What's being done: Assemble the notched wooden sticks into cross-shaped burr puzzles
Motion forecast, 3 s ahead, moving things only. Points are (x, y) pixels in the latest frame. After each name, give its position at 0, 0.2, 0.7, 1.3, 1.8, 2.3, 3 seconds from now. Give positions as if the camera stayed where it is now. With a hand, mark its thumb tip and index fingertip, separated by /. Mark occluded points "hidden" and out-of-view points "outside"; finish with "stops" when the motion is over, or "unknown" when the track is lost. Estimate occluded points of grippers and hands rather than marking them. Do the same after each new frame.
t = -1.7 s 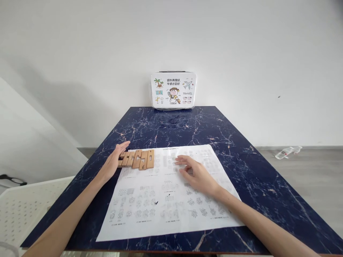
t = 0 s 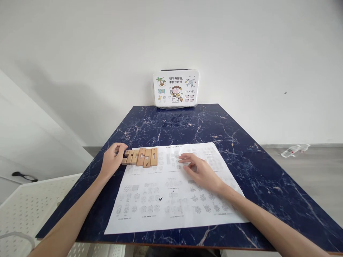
left hand: (125, 145)/(127, 148) (125, 145)/(127, 148) (125, 145)/(127, 148) (126, 146)/(128, 149) (137, 155)/(136, 146) (136, 165)/(135, 147) (136, 161)/(133, 148)

